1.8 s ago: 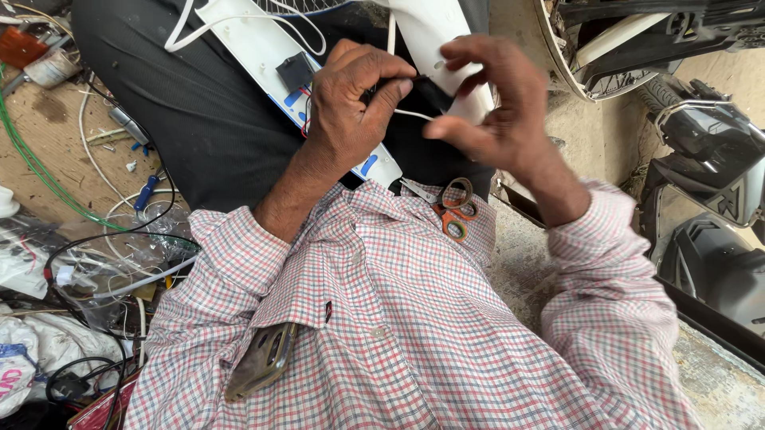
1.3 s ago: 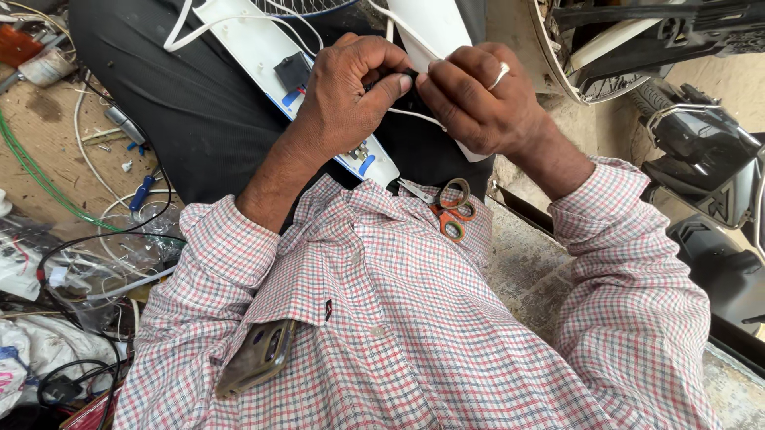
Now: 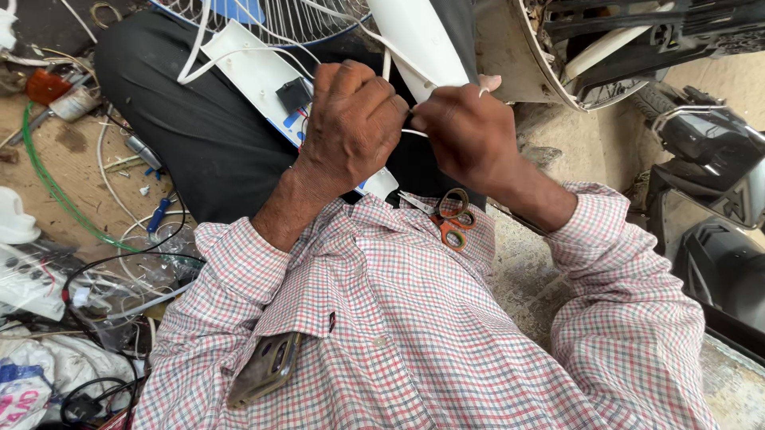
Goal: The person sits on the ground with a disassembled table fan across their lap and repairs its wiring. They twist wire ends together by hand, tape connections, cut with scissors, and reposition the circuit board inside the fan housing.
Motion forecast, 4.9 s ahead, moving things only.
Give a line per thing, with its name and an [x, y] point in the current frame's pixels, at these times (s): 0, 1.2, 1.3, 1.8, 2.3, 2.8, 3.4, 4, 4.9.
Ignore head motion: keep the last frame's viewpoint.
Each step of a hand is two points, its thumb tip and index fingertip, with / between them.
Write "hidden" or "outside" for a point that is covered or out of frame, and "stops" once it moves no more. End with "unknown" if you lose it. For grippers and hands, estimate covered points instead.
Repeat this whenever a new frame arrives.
black electrical tape roll: [453, 203] [453, 203] [453, 203] [453, 203] [453, 203] [453, 203] [438, 202] [421, 201] [442, 252]
bundle of thin coloured wires: [409, 113] [394, 105] [395, 108] [394, 116] [395, 114] [397, 115] [344, 97] stops
left hand: [405, 113]/[399, 107] [399, 127]/[397, 96] [397, 118]/[399, 101] [387, 119]/[392, 103] [391, 129]/[397, 110] [390, 121]/[394, 106] [262, 150]/[226, 117] [399, 243]/[392, 196] [341, 315]/[345, 316]
right hand: [424, 110]/[424, 106] [406, 113]/[405, 122] [407, 108]/[405, 122] [401, 112]/[404, 126] [409, 114]/[412, 124] [417, 139]/[417, 115] [439, 223]/[432, 190] [416, 200]/[396, 183] [475, 246]/[476, 256]

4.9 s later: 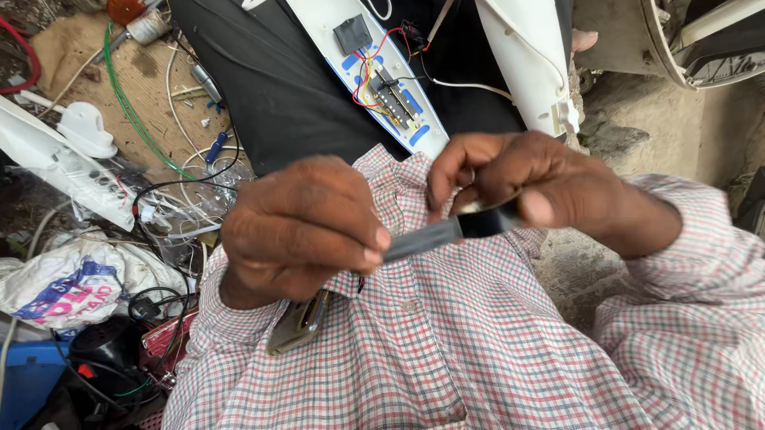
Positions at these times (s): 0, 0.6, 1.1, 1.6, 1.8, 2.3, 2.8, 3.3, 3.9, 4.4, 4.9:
smartphone in clear case: [296, 322] [296, 322] [296, 322] [296, 322] [296, 322] [296, 322] [296, 322] [233, 356] [241, 179] [255, 168] [230, 250]
black electrical tape roll: [488, 217] hidden hidden hidden hidden hidden [499, 175] stops
strip of black tape: [418, 240] hidden hidden hidden hidden [452, 160] [477, 51] [462, 54] [449, 71] [440, 84] [440, 90]
left hand: [373, 260]/[376, 261] outside outside [341, 199]/[351, 186] [369, 207]/[386, 200] [390, 203]/[406, 146] [381, 160]/[381, 124] [225, 397]/[230, 373] [156, 132]/[185, 142] [155, 131]/[190, 171] [209, 242]/[204, 231]
right hand: [529, 211]/[526, 226] [652, 380]/[647, 363] [619, 361]/[611, 338] [500, 217]/[488, 187] [473, 227]/[457, 178] [455, 182]/[463, 174] [481, 75]/[499, 52] [462, 74]/[480, 71] [450, 91]/[459, 81] [440, 101]/[450, 89] [442, 104]/[449, 91]

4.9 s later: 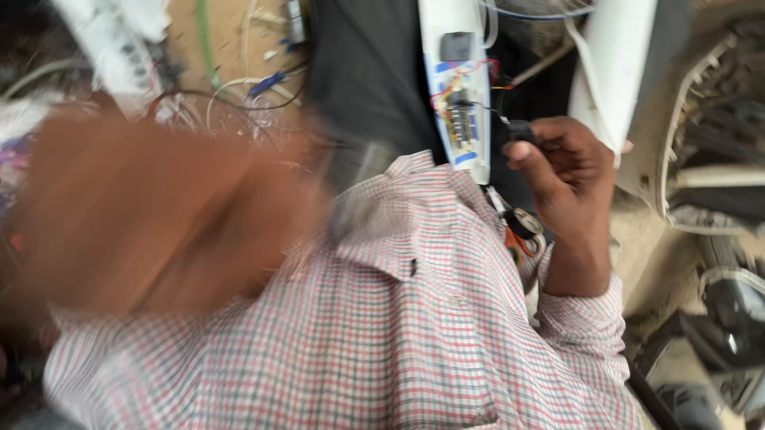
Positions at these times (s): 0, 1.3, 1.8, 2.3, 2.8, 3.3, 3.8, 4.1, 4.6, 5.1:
smartphone in clear case: [353, 185] [349, 272] stops
strip of black tape: [519, 133] [535, 116] [518, 106] [536, 105] [554, 104] [593, 109] [613, 108] [641, 115] [594, 103] [584, 114]
bundle of thin coloured wires: [495, 74] [493, 83] [501, 86] [508, 103] [522, 106] [556, 111] [576, 115] [579, 99] [581, 107] [578, 109]
left hand: [372, 169]/[348, 158] [485, 66]/[493, 66] [481, 83]/[500, 76] [491, 102]/[512, 95] [513, 120]/[550, 76] [557, 119]/[563, 105] [574, 118]/[583, 103] [575, 103]/[578, 93] [581, 107]/[593, 90] [578, 107]/[583, 95]
right hand: [516, 145]/[524, 137] [535, 127]/[549, 123] [506, 124]/[523, 116] [488, 124]/[523, 104] [549, 116]/[546, 122] [590, 118]/[578, 130] [608, 114]/[604, 129] [618, 121]/[618, 115] [589, 118]/[596, 105] [575, 124]/[583, 109]

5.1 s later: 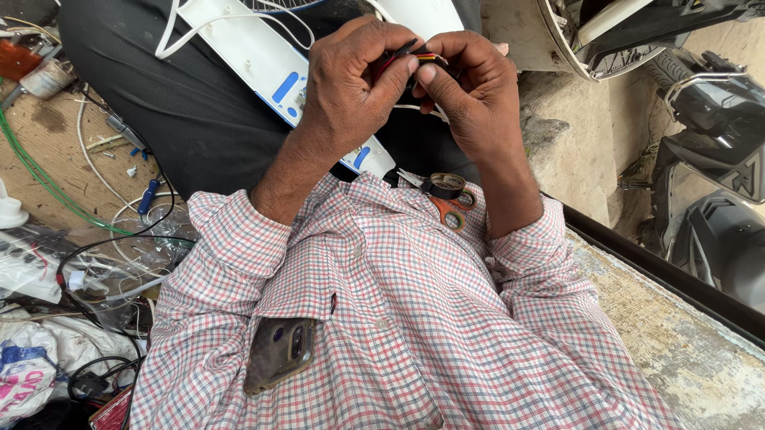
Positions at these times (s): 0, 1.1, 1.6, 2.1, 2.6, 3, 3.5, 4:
strip of black tape: [426, 60] [444, 69] [442, 53] [431, 74] [429, 68] [434, 80] [423, 80] [420, 64]
bundle of thin coloured wires: [418, 56] [420, 61] [417, 65] [413, 57] [413, 71] [418, 69] [411, 78] [410, 64]
left hand: [414, 57]/[411, 43] [412, 59]/[408, 53] [416, 64]/[412, 56] [410, 57]/[402, 51] [410, 70]/[403, 61] [407, 66]/[401, 58] [411, 74]/[402, 70] [406, 62]/[397, 60]
right hand: [423, 74]/[423, 54] [433, 83]/[439, 61] [458, 55]/[467, 58] [465, 54]/[459, 60] [445, 47]/[451, 44] [448, 60]/[443, 63] [446, 61]/[442, 83] [422, 74]/[434, 58]

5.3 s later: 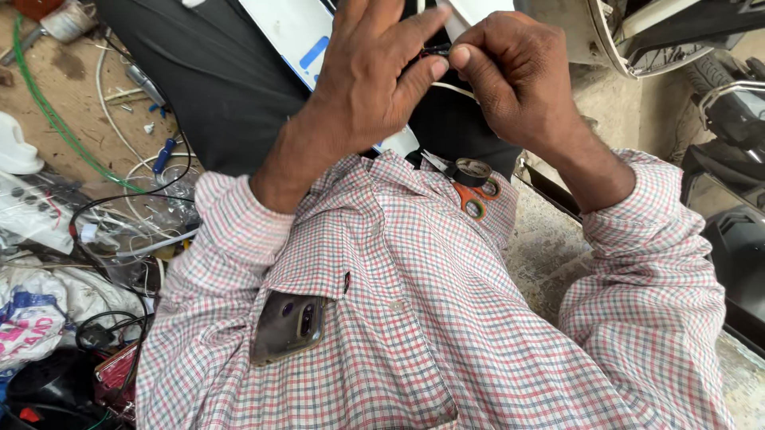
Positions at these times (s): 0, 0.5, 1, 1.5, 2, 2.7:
bundle of thin coloured wires: [432, 51] [418, 61] [430, 57] [404, 60] [406, 57] [385, 67]
left hand: [440, 63]/[437, 28] [379, 58]/[337, 16] [427, 48]/[425, 40] [259, 54]/[240, 66] [328, 87]/[331, 63] [341, 86]/[339, 70]
right hand: [457, 46]/[464, 62] [459, 51]/[462, 73] [459, 44]/[461, 66] [450, 50]/[450, 58] [469, 50]/[460, 65] [449, 67]/[440, 74]

